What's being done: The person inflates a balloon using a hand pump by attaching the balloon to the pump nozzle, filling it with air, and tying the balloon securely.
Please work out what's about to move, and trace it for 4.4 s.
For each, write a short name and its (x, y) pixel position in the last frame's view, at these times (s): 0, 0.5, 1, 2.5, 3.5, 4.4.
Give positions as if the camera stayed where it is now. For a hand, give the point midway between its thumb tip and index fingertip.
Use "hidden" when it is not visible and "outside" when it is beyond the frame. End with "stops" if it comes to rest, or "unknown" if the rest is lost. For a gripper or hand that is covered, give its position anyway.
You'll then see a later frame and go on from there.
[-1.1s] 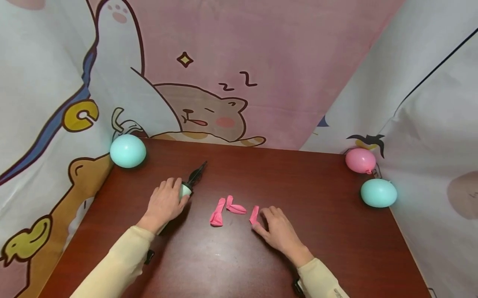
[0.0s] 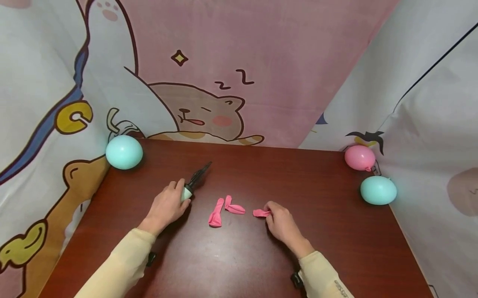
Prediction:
mint green hand pump with black nozzle: (184, 195) (195, 200) (208, 213) (219, 219) (227, 221) (232, 223)
pink balloon: (263, 214) (268, 205) (271, 197) (266, 193) (269, 182) (268, 179)
left hand: (191, 192) (204, 196) (219, 207) (230, 214) (239, 213) (245, 216)
right hand: (272, 214) (273, 205) (276, 195) (262, 195) (265, 187) (264, 181)

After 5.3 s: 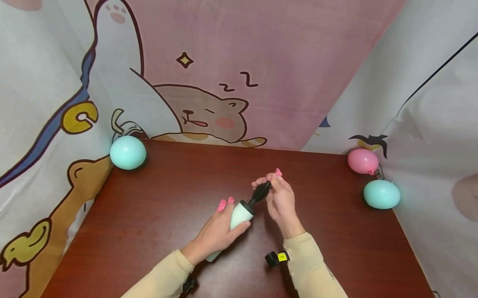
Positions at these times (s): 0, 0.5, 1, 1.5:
pink balloon: (278, 173) (321, 155) (294, 165) (322, 153)
right hand: (277, 175) (307, 160) (280, 174) (307, 159)

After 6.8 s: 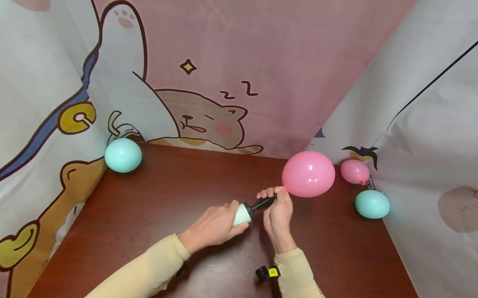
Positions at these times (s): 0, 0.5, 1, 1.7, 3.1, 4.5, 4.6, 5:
mint green hand pump with black nozzle: (240, 215) (239, 217) (241, 221) (237, 234) (193, 201) (177, 191) (177, 192) (172, 194)
pink balloon: (318, 167) (324, 172) (308, 178) (318, 170) (299, 179) (278, 181) (277, 181) (272, 182)
left hand: (246, 220) (243, 223) (253, 218) (250, 229) (204, 194) (185, 183) (185, 183) (193, 182)

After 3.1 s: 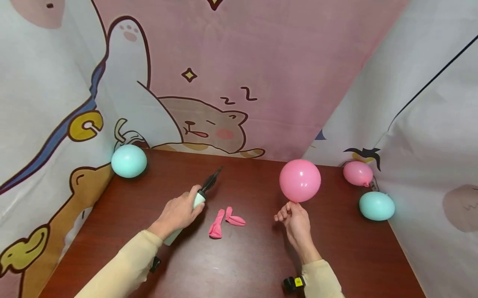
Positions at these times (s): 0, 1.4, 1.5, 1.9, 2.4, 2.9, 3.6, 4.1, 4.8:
mint green hand pump with black nozzle: (195, 204) (180, 194) (180, 195) (174, 197) stops
pink balloon: (300, 180) (279, 183) (279, 183) (273, 184) (263, 185) (249, 189) (230, 201) (231, 204) (240, 211)
left hand: (207, 197) (188, 187) (188, 186) (195, 185) (252, 220) (265, 218) (253, 211) (254, 210) (257, 213)
right hand: (294, 207) (280, 213) (279, 213) (277, 213) (270, 214) (262, 222) (259, 223) (260, 218) (253, 213)

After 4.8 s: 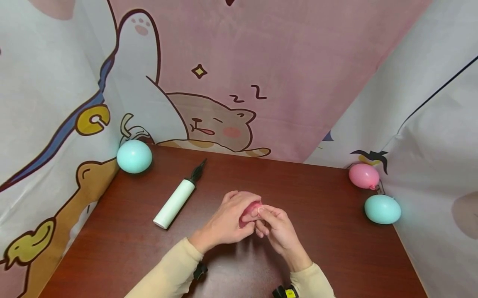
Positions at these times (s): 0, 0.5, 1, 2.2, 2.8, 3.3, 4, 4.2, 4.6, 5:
pink balloon: (247, 210) (247, 205) (248, 205) (266, 209) (268, 209) (263, 208) (266, 206) (263, 207) (266, 206) (261, 212)
left hand: (264, 213) (266, 215) (258, 214) (256, 203) (264, 218) (252, 211) (249, 203) (254, 204) (259, 217) (249, 208)
right hand: (260, 213) (257, 214) (259, 213) (258, 212) (262, 219) (256, 220) (260, 221) (258, 224) (262, 222) (263, 224)

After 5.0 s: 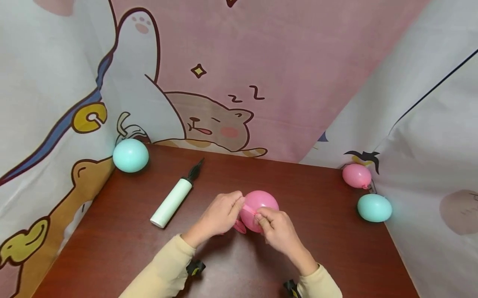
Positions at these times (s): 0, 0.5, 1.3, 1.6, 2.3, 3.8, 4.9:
pink balloon: (259, 210) (257, 213) (261, 203) (252, 217) (246, 239) (248, 235) (250, 237)
left hand: (248, 206) (248, 204) (255, 213) (259, 210) (272, 215) (263, 219) (266, 213)
right hand: (261, 221) (274, 210) (259, 210) (265, 223) (273, 225) (269, 223) (273, 223)

